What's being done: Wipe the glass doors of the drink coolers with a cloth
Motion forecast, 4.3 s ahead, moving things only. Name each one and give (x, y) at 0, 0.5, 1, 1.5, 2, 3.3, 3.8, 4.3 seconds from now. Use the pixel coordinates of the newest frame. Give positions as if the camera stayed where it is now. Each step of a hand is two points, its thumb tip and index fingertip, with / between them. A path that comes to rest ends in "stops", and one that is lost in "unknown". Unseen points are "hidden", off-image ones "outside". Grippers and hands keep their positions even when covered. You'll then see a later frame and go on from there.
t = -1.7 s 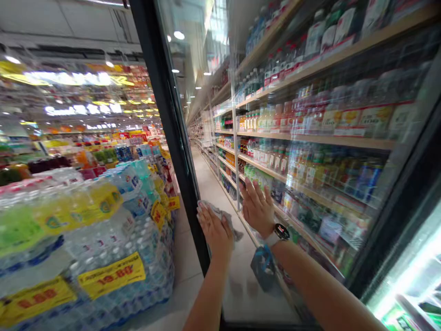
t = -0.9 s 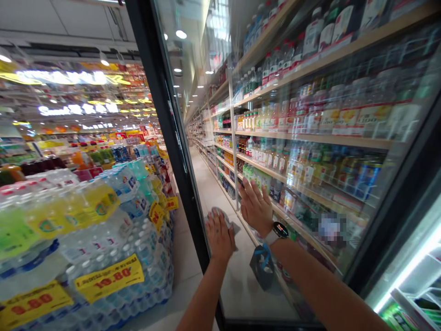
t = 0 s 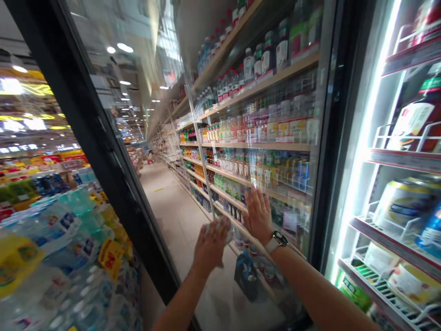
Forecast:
grey-white cloth: (218, 235) (227, 234) (220, 182) (230, 229) (227, 220) outside hidden hidden
silver-framed glass cooler door: (220, 175) (220, 176) (219, 177) (220, 177) (221, 180) (216, 195) (249, 222) hidden
left hand: (219, 236)/(228, 222) (237, 233)/(244, 218) (231, 184)/(232, 164) (232, 232)/(243, 218) (239, 220)/(245, 204) outside unknown
right hand: (244, 210)/(246, 193) (244, 210)/(243, 192) (245, 210)/(243, 193) (245, 213)/(244, 195) (247, 213)/(245, 195) (271, 287)/(263, 260) unknown

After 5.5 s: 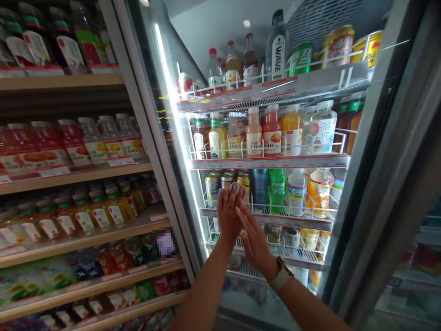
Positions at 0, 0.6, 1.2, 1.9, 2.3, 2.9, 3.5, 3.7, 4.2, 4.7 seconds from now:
grey-white cloth: (234, 193) (224, 191) (232, 230) (227, 187) (238, 228) (213, 200) (201, 193) (210, 226) (211, 205) (213, 210)
left hand: (242, 205)/(242, 192) (196, 223)/(187, 209) (158, 262)/(170, 248) (209, 214)/(199, 198) (221, 216)/(212, 201) (198, 205)/(185, 192) (202, 222)/(193, 206) (201, 222)/(192, 207) (199, 224)/(193, 206) (202, 219)/(194, 206)
right hand: (240, 234)/(236, 209) (218, 205)/(213, 190) (228, 238)/(221, 227) (224, 199)/(216, 186) (235, 237)/(225, 225) (209, 213)/(202, 202) (198, 205)/(192, 193) (206, 235)/(201, 223) (206, 215)/(202, 203) (211, 221)/(204, 208)

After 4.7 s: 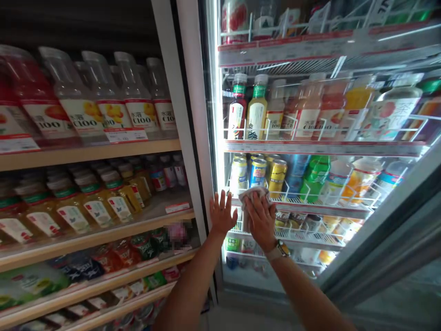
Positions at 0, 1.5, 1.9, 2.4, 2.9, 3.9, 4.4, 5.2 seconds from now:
grey-white cloth: (254, 200) (250, 193) (253, 226) (251, 202) (254, 193) (253, 191) (259, 201) (256, 176)
left hand: (236, 209)/(229, 194) (235, 208)/(227, 193) (235, 208)/(228, 194) (235, 208)/(228, 194) (233, 208)/(228, 194) (233, 210)/(228, 194) (266, 218)/(258, 197) (259, 188)/(269, 173)
right hand: (250, 212)/(244, 198) (246, 205)/(240, 191) (251, 237)/(243, 223) (243, 214)/(243, 201) (247, 206)/(244, 192) (247, 207)/(244, 191) (277, 211)/(274, 195) (286, 200)/(286, 186)

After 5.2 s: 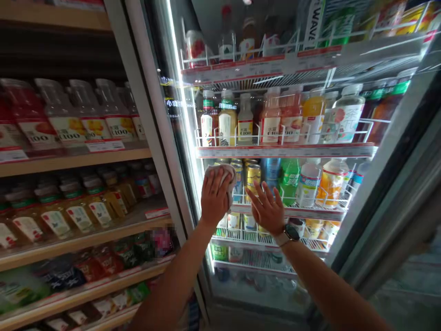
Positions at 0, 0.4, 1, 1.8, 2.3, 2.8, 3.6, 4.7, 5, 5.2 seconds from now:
grey-white cloth: (219, 180) (226, 228) (222, 211) (217, 216) (226, 187) (223, 217) (224, 210) (210, 178) (214, 210) (216, 227)
left hand: (224, 192)/(229, 177) (229, 233)/(237, 224) (242, 224)/(232, 206) (229, 224)/(231, 213) (243, 200)/(233, 180) (237, 224)/(236, 209) (230, 215)/(240, 205) (219, 188)/(220, 173) (221, 217)/(227, 207) (216, 231)/(228, 227)
right hand: (252, 203)/(246, 189) (252, 203)/(247, 190) (252, 204)/(247, 191) (251, 204)/(246, 191) (252, 203)/(246, 190) (250, 213)/(248, 200) stops

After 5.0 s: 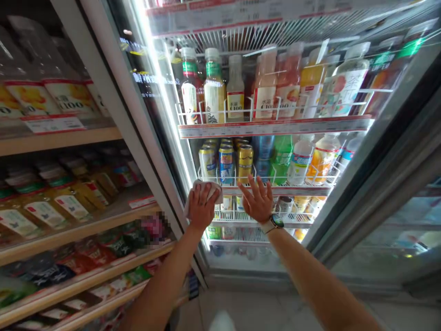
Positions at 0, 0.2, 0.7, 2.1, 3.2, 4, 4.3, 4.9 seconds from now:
grey-white cloth: (204, 196) (207, 212) (203, 178) (208, 160) (221, 191) (196, 203) (195, 207) (201, 210)
left hand: (212, 202)/(217, 191) (208, 216)/(220, 211) (213, 184)/(217, 172) (216, 173)/(218, 155) (229, 197)/(236, 187) (198, 209)/(204, 198) (196, 212)/(203, 203) (200, 216)/(210, 206)

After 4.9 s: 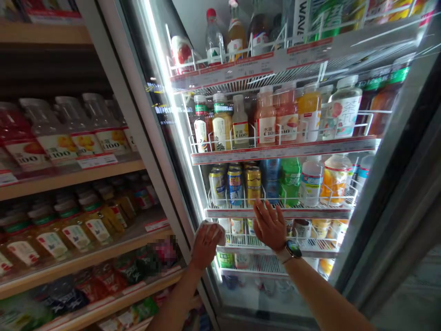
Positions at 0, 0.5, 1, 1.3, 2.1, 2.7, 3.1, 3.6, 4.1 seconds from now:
grey-white cloth: (212, 233) (219, 225) (243, 224) (269, 195) (310, 196) (317, 219) (346, 167) (433, 180) outside
left hand: (212, 239)/(221, 229) (218, 230)/(229, 223) (243, 227)/(256, 220) (277, 201)/(287, 187) (313, 207)/(324, 193) (322, 225)/(336, 216) (345, 181)/(364, 162) (419, 191)/(433, 169) outside
right hand: (254, 219)/(250, 205) (255, 219)/(252, 205) (278, 231)/(280, 214) (324, 207)/(337, 189) (349, 204)/(360, 183) (363, 215)/(371, 192) (385, 214)/(402, 186) outside outside

